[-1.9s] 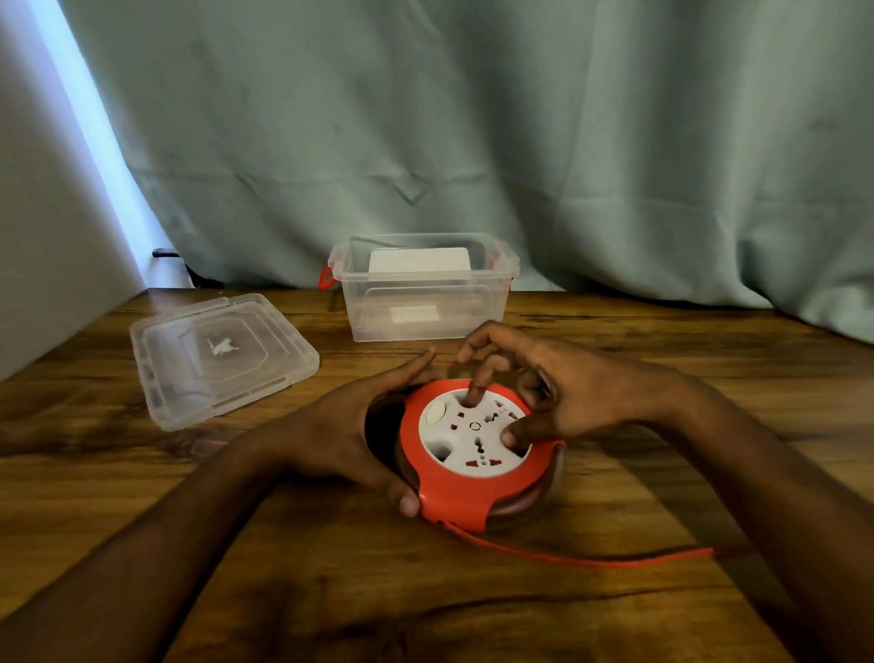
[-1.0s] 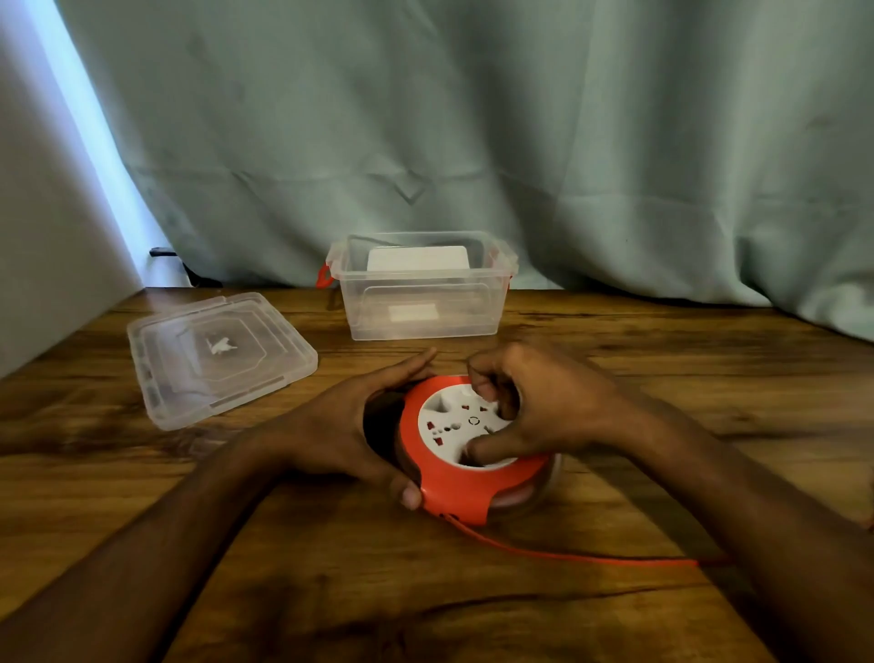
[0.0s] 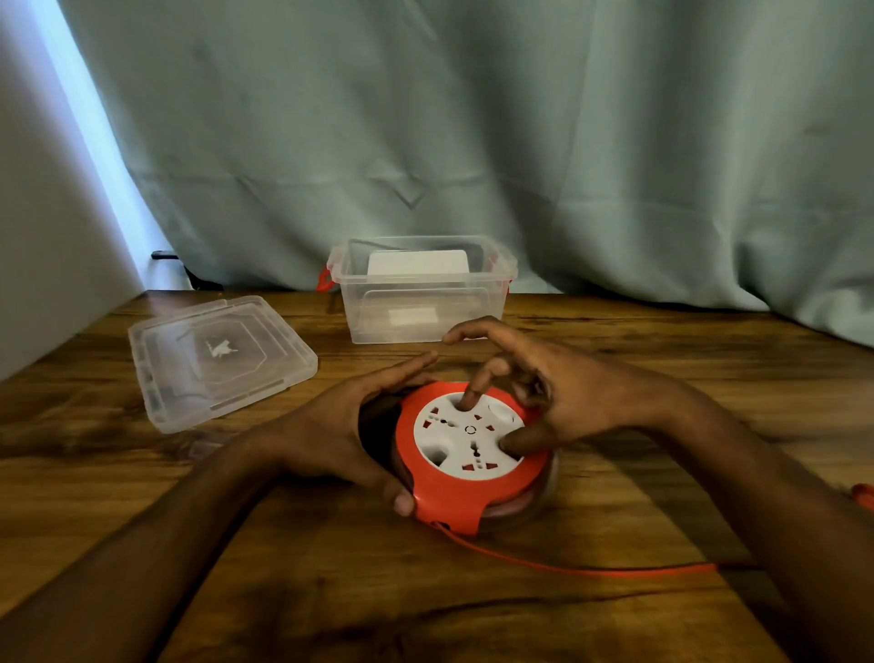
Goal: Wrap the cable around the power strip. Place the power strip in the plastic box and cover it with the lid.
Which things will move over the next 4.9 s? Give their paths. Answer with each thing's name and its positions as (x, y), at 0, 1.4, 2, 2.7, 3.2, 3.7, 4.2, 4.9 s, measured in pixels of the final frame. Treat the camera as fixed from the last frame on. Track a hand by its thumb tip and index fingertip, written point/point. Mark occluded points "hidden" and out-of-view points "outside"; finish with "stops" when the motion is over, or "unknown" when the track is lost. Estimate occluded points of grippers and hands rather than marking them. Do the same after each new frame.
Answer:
round red and white extension reel power strip: (474, 450) (473, 440) (466, 428) (479, 439) (476, 444) (471, 450) (477, 465) (477, 465)
clear plastic box with red latches: (422, 290) (422, 290) (422, 290) (422, 290) (422, 290) (422, 290) (422, 290) (442, 334)
left hand: (400, 505)/(432, 358) (410, 499)/(433, 358) (422, 491)/(427, 347) (420, 501)/(434, 351) (424, 507)/(447, 372) (417, 522)/(454, 377) (400, 271)/(366, 241) (350, 356)/(343, 304)
right hand: (503, 449)/(447, 340) (494, 439)/(453, 369) (451, 437)/(496, 405) (485, 432)/(471, 382) (475, 459)/(521, 415) (432, 449)/(483, 435) (507, 236)/(550, 233) (524, 378)/(548, 329)

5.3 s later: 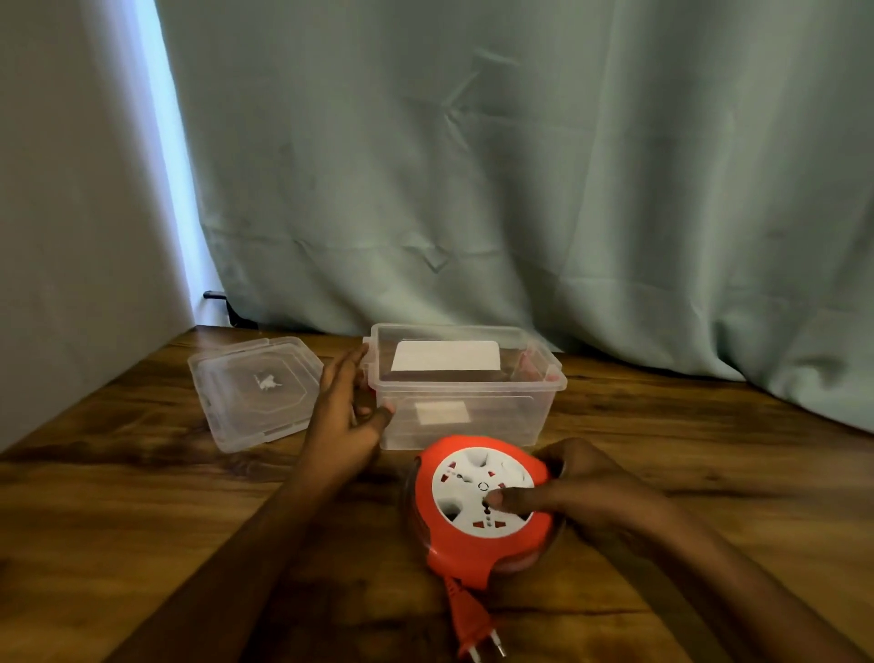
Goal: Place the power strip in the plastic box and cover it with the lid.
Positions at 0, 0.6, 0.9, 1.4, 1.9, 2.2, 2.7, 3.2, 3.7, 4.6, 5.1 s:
round red and white extension reel power strip: (482, 504) (490, 265) (456, 329) (443, 381) (445, 390) stops
clear plastic lid: (259, 391) (259, 391) (259, 391) (259, 391) (259, 391) (265, 383) (358, 247) (443, 357) (454, 360) (456, 358) (465, 357)
left hand: (389, 405)/(369, 343) (401, 390)/(374, 347) (393, 379)/(374, 346) (393, 382)/(372, 348) (346, 366)/(338, 356) (317, 408)/(306, 405) (222, 203)/(256, 218) (378, 319)/(367, 330) (441, 345)/(440, 323) (518, 362)/(503, 331) (477, 299)/(469, 293)
right hand: (490, 502)/(505, 473) (517, 262)/(494, 179) (460, 311)/(426, 267) (461, 355)/(444, 326) (533, 351)/(553, 337) (533, 358)/(558, 340) (538, 346)/(554, 334) (548, 345)/(543, 335) (549, 362)/(539, 357) (542, 369)/(553, 366) (544, 349)/(559, 319)

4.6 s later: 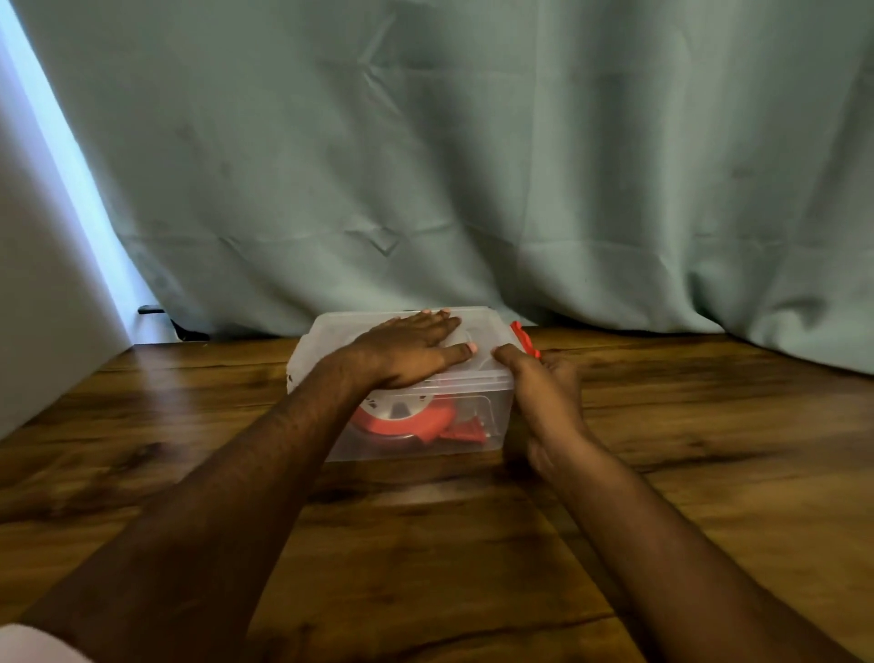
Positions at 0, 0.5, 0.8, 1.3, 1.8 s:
left hand: (473, 345)/(458, 312) (413, 282)/(407, 275) (313, 354)/(317, 364) (310, 351)/(295, 363) (342, 443)/(328, 410)
right hand: (500, 350)/(511, 345) (497, 328)/(513, 292) (429, 344)/(434, 342) (433, 345)/(444, 338) (464, 391)/(464, 367)

